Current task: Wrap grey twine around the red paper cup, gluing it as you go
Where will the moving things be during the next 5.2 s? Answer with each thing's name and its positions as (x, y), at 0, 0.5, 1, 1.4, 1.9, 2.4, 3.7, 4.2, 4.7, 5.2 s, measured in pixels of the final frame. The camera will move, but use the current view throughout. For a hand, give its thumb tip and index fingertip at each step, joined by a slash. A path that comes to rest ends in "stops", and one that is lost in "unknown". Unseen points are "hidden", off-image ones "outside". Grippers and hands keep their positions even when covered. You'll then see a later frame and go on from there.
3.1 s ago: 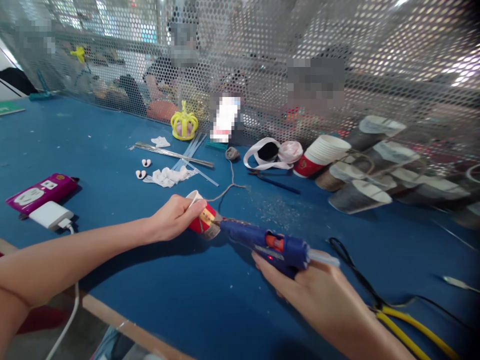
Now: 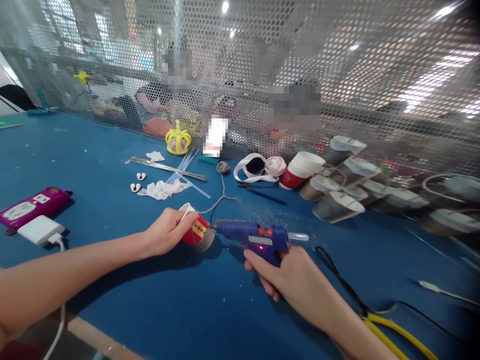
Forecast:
red paper cup partly wrapped in twine: (197, 229) (195, 226) (197, 227) (199, 230) (197, 226) (199, 234) (206, 254) (205, 257) (201, 238) (202, 242)
blue hot glue gun: (259, 238) (246, 258) (264, 242) (265, 237) (293, 207) (279, 215) (288, 223) stops
grey twine: (221, 199) (219, 199) (219, 199) (213, 198) (213, 196) (212, 196) (208, 203) (211, 208) (225, 207) (225, 206)
left hand: (197, 213)/(190, 238) (195, 203)/(202, 227) (195, 210)/(197, 231) (195, 217)/(192, 238) (192, 210)/(195, 230) (196, 217)/(191, 240) (206, 253)/(188, 267) (207, 236)/(190, 255) (207, 221)/(198, 237) (206, 229)/(196, 246)
right hand: (243, 249)/(249, 269) (241, 265)/(253, 285) (245, 251)/(254, 270) (246, 247)/(253, 267) (281, 215)/(282, 222) (268, 206)/(280, 222) (206, 204)/(189, 235) (199, 225)/(198, 231) (224, 201)/(222, 203) (222, 202)/(223, 208)

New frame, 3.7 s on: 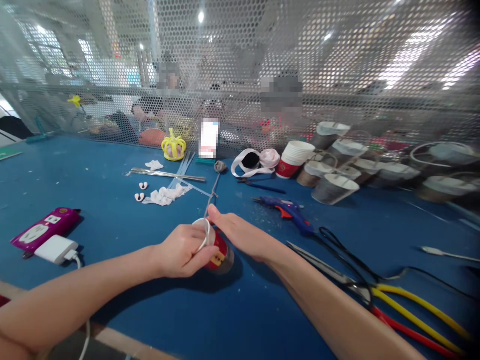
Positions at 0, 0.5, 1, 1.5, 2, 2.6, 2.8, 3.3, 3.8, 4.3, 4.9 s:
red paper cup partly wrapped in twine: (216, 250) (216, 253) (209, 236) (211, 240) (211, 241) (210, 240) (209, 238) (208, 237) (201, 223) (199, 214) (202, 219)
grey twine: (211, 202) (214, 205) (227, 203) (227, 202) (224, 203) (224, 202) (223, 202) (223, 202) (226, 203) (224, 196) (222, 195)
left hand: (216, 248)/(201, 264) (215, 233)/(201, 254) (212, 219)/(206, 236) (213, 226)/(206, 244) (211, 232)/(196, 251) (206, 235)/(191, 252) (205, 232)/(190, 250) (204, 219)/(205, 241) (199, 202)/(204, 218) (198, 205)/(208, 211) (200, 199)/(210, 210)
right hand: (209, 203)/(198, 235) (206, 222)/(206, 228) (226, 197)/(224, 200) (224, 199)/(226, 205) (220, 206)/(221, 212) (212, 216)/(213, 223) (212, 216)/(212, 222) (211, 215)/(213, 222) (220, 210)/(227, 226) (208, 219)/(219, 221) (213, 226)/(225, 228)

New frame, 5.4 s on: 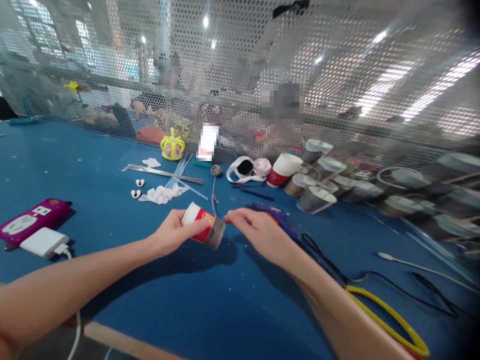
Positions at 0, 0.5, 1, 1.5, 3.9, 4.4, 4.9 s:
red paper cup partly wrapped in twine: (203, 226) (208, 244) (202, 231) stops
blue hot glue gun: (277, 216) (277, 216) (276, 215) (277, 215) (259, 261) (260, 260) (265, 254)
grey twine: (215, 203) (200, 202) (210, 198) stops
left hand: (209, 221)/(209, 226) (212, 228)/(197, 245) (204, 210)/(201, 231) (204, 211)/(203, 236) (204, 212)/(203, 238) (204, 213)/(200, 240) (204, 214)/(193, 240)
right hand: (227, 211)/(226, 227) (197, 203)/(192, 215) (278, 213)/(279, 214) (265, 226)/(269, 236) (248, 266)/(253, 277) (249, 269)/(253, 281) (255, 258)/(254, 274)

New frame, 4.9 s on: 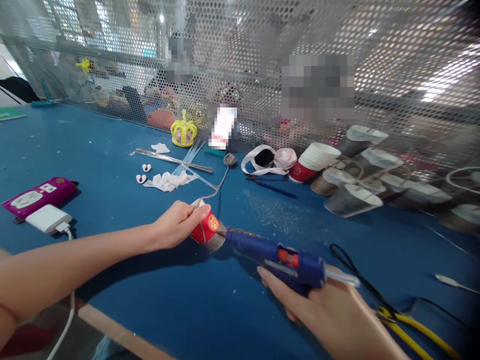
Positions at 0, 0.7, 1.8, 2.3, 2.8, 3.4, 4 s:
blue hot glue gun: (281, 260) (279, 263) (280, 255) hidden hidden (277, 241) (276, 242)
right hand: (267, 262)/(264, 281) (268, 273)/(263, 287) (263, 262)/(266, 281) unknown

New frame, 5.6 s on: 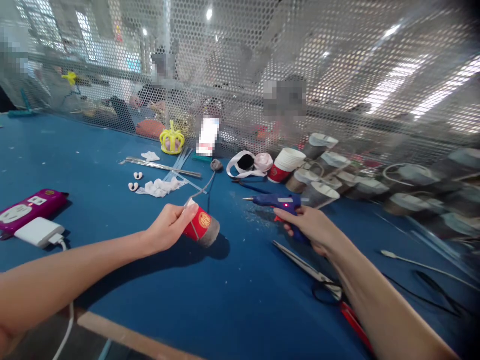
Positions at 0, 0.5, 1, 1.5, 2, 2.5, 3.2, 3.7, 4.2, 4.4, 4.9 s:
red paper cup partly wrapped in twine: (201, 224) (204, 230) (207, 237) (206, 237) (208, 240) (208, 243) (207, 242) (207, 243) (206, 244) (203, 226) (211, 232)
grey twine: (205, 188) (206, 190) (211, 199) (236, 202) (228, 204) (221, 207) (220, 207) (218, 206) (217, 204) (217, 202) (222, 205)
left hand: (197, 205)/(184, 230) (201, 212)/(186, 235) (208, 221)/(190, 239) (210, 218)/(205, 239) (204, 229)/(182, 245) (204, 235)/(183, 251) (202, 234)/(183, 249) (201, 238)/(183, 253) (202, 233)/(181, 250) (195, 212)/(184, 236) (214, 233)/(216, 238)

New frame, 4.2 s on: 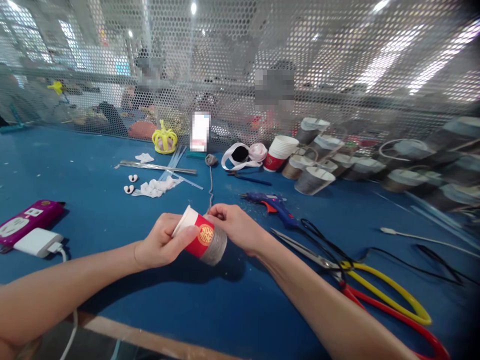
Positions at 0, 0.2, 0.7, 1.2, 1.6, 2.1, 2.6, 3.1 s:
red paper cup partly wrapped in twine: (200, 237) (196, 220) (206, 225) (208, 240) (208, 245) (201, 229) (196, 221) (196, 219)
blue hot glue gun: (274, 205) (274, 205) (274, 205) (274, 205) (274, 205) (270, 203) (272, 198) (259, 229)
grey twine: (211, 198) (211, 196) (216, 199) (206, 208) (206, 203) (205, 192) stops
left hand: (196, 227)/(176, 245) (187, 207)/(179, 232) (207, 226)/(212, 231) (217, 243)/(211, 244) (216, 235)/(206, 247) (205, 220)/(203, 236) (200, 213)/(193, 229) (199, 212)/(195, 228)
right hand: (204, 218)/(205, 224) (208, 217)/(212, 227) (215, 229)/(211, 216) (216, 222)/(207, 221) (223, 210)/(210, 207) (278, 213)/(278, 216) (260, 211)/(265, 217) (243, 245)/(247, 260)

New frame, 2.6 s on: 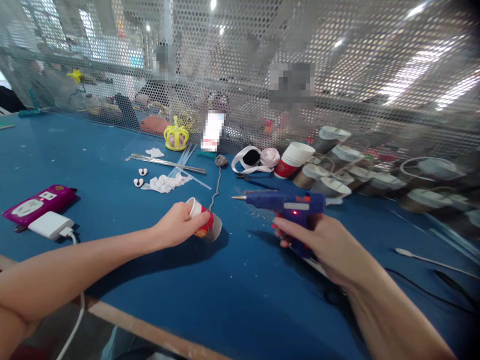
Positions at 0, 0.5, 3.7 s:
blue hot glue gun: (289, 206) (272, 237) (264, 243)
right hand: (273, 218)/(277, 224) (253, 251)/(256, 266) (255, 242)/(261, 263)

